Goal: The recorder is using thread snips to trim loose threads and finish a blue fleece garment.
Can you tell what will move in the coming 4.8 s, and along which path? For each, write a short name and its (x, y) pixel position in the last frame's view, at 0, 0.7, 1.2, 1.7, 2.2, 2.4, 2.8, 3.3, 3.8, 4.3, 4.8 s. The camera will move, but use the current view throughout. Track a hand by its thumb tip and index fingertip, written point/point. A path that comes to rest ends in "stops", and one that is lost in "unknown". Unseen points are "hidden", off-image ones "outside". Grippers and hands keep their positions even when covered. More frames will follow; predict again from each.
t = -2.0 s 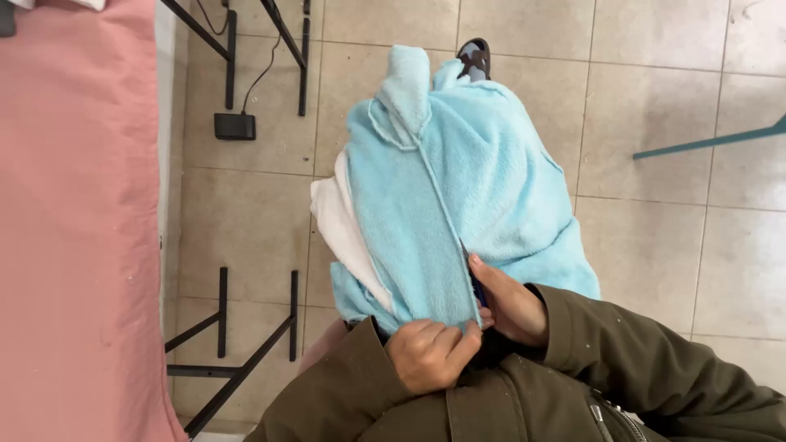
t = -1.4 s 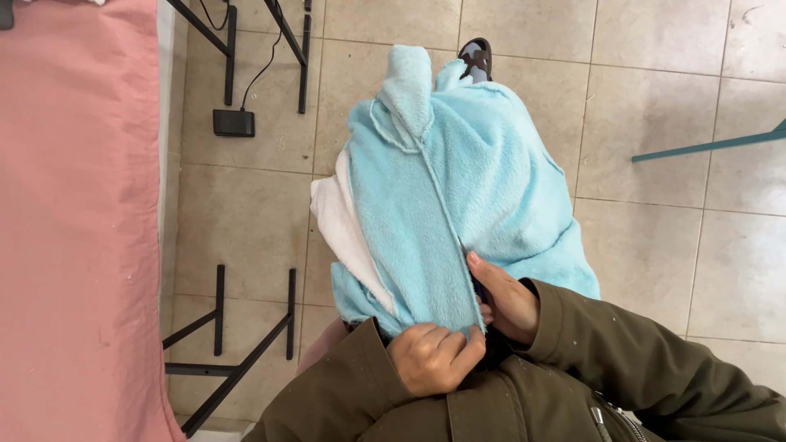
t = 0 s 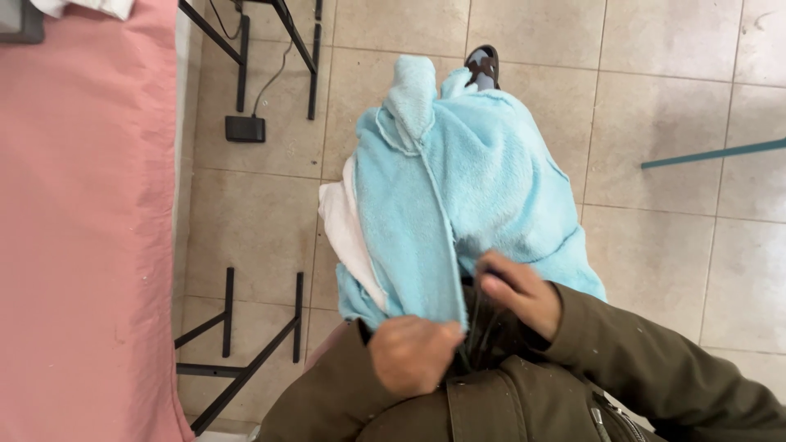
light blue fleece garment: (454, 206) (453, 218) (446, 218) (475, 202) (476, 178) (472, 192) (467, 192) (477, 187) (470, 184) (466, 183) (461, 183)
dark blue thread snips: (489, 275) (521, 325) (466, 141) (605, 142) (497, 245) (519, 251) (555, 269) (493, 293) (487, 281) (483, 270) (480, 266)
left hand: (454, 340)/(452, 330) (393, 178)/(382, 175) (405, 163)/(398, 152) (396, 120)/(386, 110) (463, 244)/(460, 209) (449, 238)/(455, 221) (483, 284)/(471, 269) (477, 277)/(476, 265) (477, 280)/(479, 270) (473, 284)/(475, 276) (470, 287)/(471, 275)
right hand: (481, 279)/(484, 273) (518, 332)/(516, 326) (457, 141)/(466, 126) (587, 128)/(592, 134) (478, 269)/(498, 230) (517, 262)/(519, 229) (538, 285)/(540, 262) (496, 281)/(482, 295) (492, 269)/(477, 284) (484, 257)/(476, 275) (481, 246)/(473, 274)

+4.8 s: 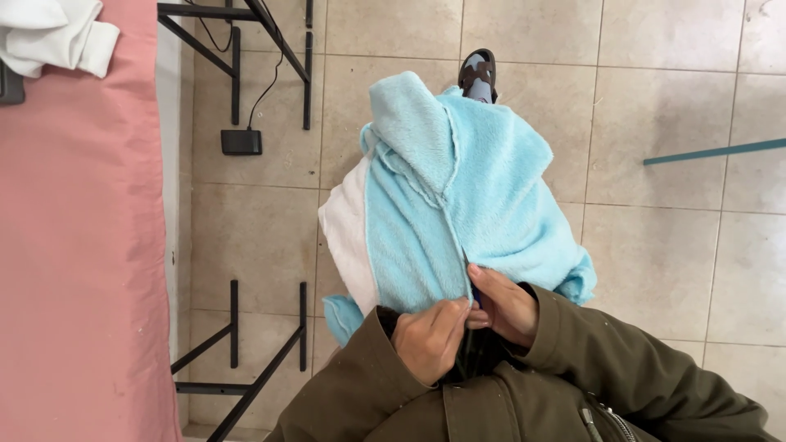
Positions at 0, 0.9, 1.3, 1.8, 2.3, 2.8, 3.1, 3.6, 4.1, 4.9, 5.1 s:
light blue fleece garment: (450, 206) (443, 212) (440, 210) (434, 213) (431, 212) (431, 213) (435, 215) (435, 214) (464, 215) (449, 228) (459, 208)
dark blue thread snips: (474, 287) (470, 273) (471, 275) (467, 256) (463, 251) (468, 259) (467, 269) (483, 170) (681, 250) (511, 254) (510, 253)
left hand: (464, 313)/(465, 302) (459, 322)/(465, 311) (457, 323)/(460, 312) (464, 336)/(470, 325) (464, 337)/(470, 324) (464, 338)/(469, 326) (448, 332)/(453, 326) (305, 180)/(323, 188) (347, 315)/(366, 313) (384, 117)/(406, 109) (454, 54)/(493, 41)
right hand: (474, 266)/(467, 296) (471, 251)/(471, 289) (470, 255)/(473, 289) (463, 235)/(471, 268) (461, 231)/(465, 263) (464, 238)/(463, 263) (469, 249)/(468, 278) (496, 165)/(485, 144) (657, 222)/(627, 202) (485, 257)/(494, 223) (487, 252)/(493, 224)

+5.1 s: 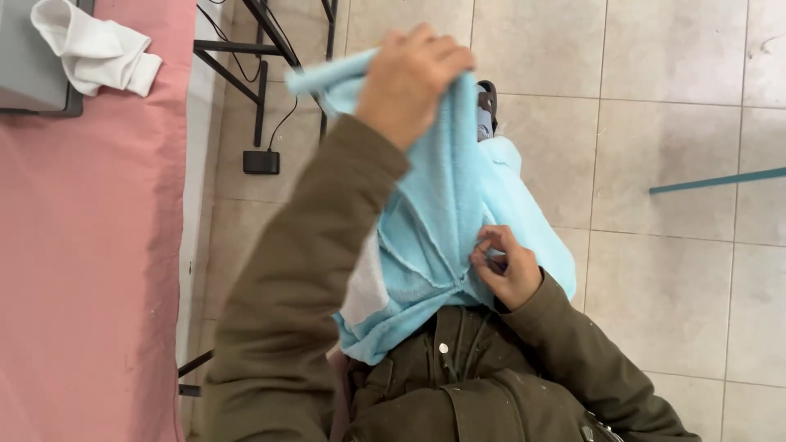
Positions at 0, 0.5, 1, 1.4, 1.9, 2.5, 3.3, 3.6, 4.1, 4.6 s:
light blue fleece garment: (445, 215) (451, 224) (450, 224) (444, 225) (438, 226) (437, 224) (437, 236) (447, 234) (456, 196) (448, 235)
dark blue thread snips: (496, 262) (478, 340) (468, 336) (466, 325) (461, 318) (472, 303) (483, 315) (487, 321) (487, 319) (537, 229)
left hand: (434, 78)/(467, 66) (453, 319)/(441, 289) (440, 329)/(438, 321) (437, 336)/(438, 322) (435, 334)/(437, 324) (427, 322)/(422, 314) (374, 202)/(393, 185) (409, 161)/(391, 143) outside (432, 204)/(435, 178)
right hand: (475, 260)/(481, 234) (482, 328)/(472, 349) (469, 322)/(463, 343) (469, 309)/(465, 335) (467, 309)/(471, 335) (456, 313)/(476, 284) (496, 306)/(479, 292) (499, 313)/(486, 299) (494, 309)/(481, 293) (510, 233)/(512, 222)

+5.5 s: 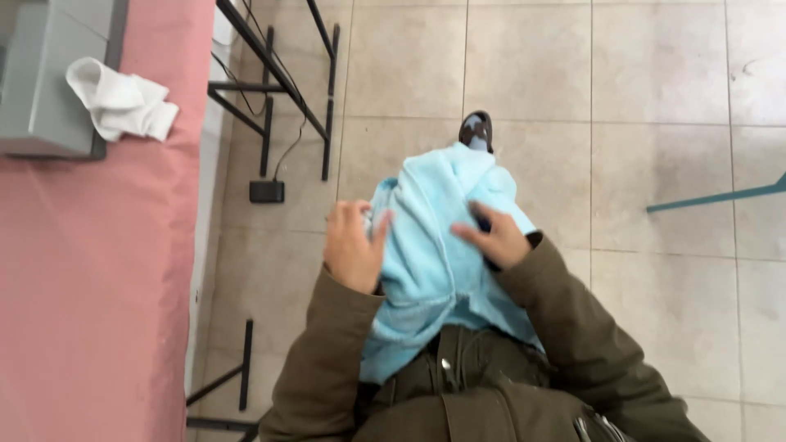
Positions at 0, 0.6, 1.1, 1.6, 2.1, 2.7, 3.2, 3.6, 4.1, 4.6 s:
light blue fleece garment: (442, 252) (445, 241) (470, 227) (470, 226) (463, 225) (454, 225) stops
dark blue thread snips: (480, 220) (518, 217) (470, 328) (464, 324) (464, 318) (462, 315) (457, 311) (450, 304) stops
left hand: (388, 212)/(367, 208) (397, 249)/(393, 242) (442, 291)/(442, 276) (443, 302)/(442, 292) (442, 311)/(445, 298) (439, 317)/(445, 303) (431, 323)/(432, 311) (429, 327)/(434, 312) (423, 329)/(424, 318) (426, 342)/(437, 329)
right hand: (457, 229)/(465, 209) (513, 227)/(497, 224) (471, 315)/(459, 329) (467, 310)/(456, 331) (468, 304)/(457, 328) (467, 303)/(459, 328) (461, 298)/(451, 323) (456, 295)/(443, 319) (451, 291)/(437, 317) (450, 287)/(428, 305)

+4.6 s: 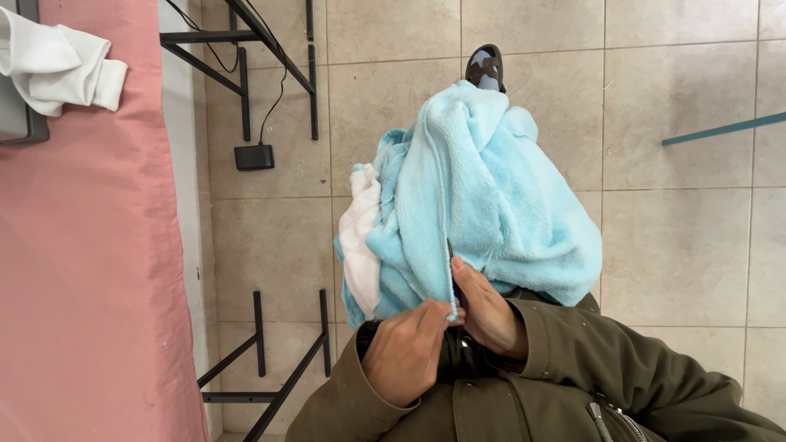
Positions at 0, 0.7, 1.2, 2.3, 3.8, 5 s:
light blue fleece garment: (464, 200) (454, 229) (457, 220) (472, 202) (475, 204) (464, 209)
dark blue thread snips: (456, 276) (525, 172) (570, 191) (495, 275) (495, 316) (472, 280)
left hand: (438, 326)/(450, 312) (391, 219)/(377, 217) (407, 179)/(412, 173) (463, 278)/(453, 271) (471, 308)/(470, 296) (445, 304)/(449, 299)
right hand: (459, 260)/(436, 282) (486, 179)/(502, 159) (534, 194)/(540, 178) (508, 271)/(500, 254) (499, 300)/(496, 333) (482, 273)/(477, 257)

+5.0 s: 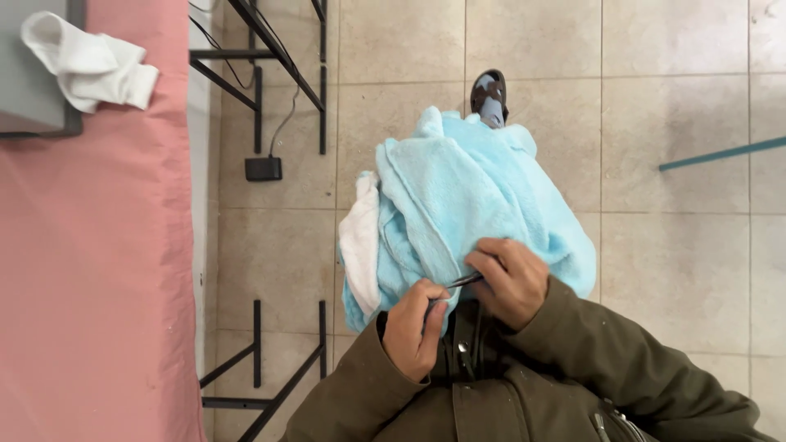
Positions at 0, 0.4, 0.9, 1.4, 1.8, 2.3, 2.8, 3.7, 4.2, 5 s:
light blue fleece garment: (461, 211) (464, 229) (471, 225) (475, 217) (474, 213) (477, 220) stops
dark blue thread snips: (467, 280) (512, 342) (517, 342) (523, 315) (522, 319) (504, 326) (500, 325) (494, 322) (493, 324) (497, 334)
left hand: (440, 300)/(444, 296) (391, 230)/(396, 226) (379, 95)/(379, 95) (498, 268)/(487, 259) (497, 308)/(491, 302) (494, 316)/(494, 306) (490, 321)/(490, 307) (487, 327)/(489, 310) (485, 325)/(485, 314) (480, 326)/(478, 318)
right hand: (477, 274)/(472, 257) (518, 311)/(513, 306) (533, 325)/(517, 312) (534, 300)/(521, 277) (534, 303)/(522, 280) (515, 337)/(494, 345) (497, 331)/(486, 330) (494, 326)/(484, 340) (495, 332)/(486, 348) (502, 328)/(502, 354)

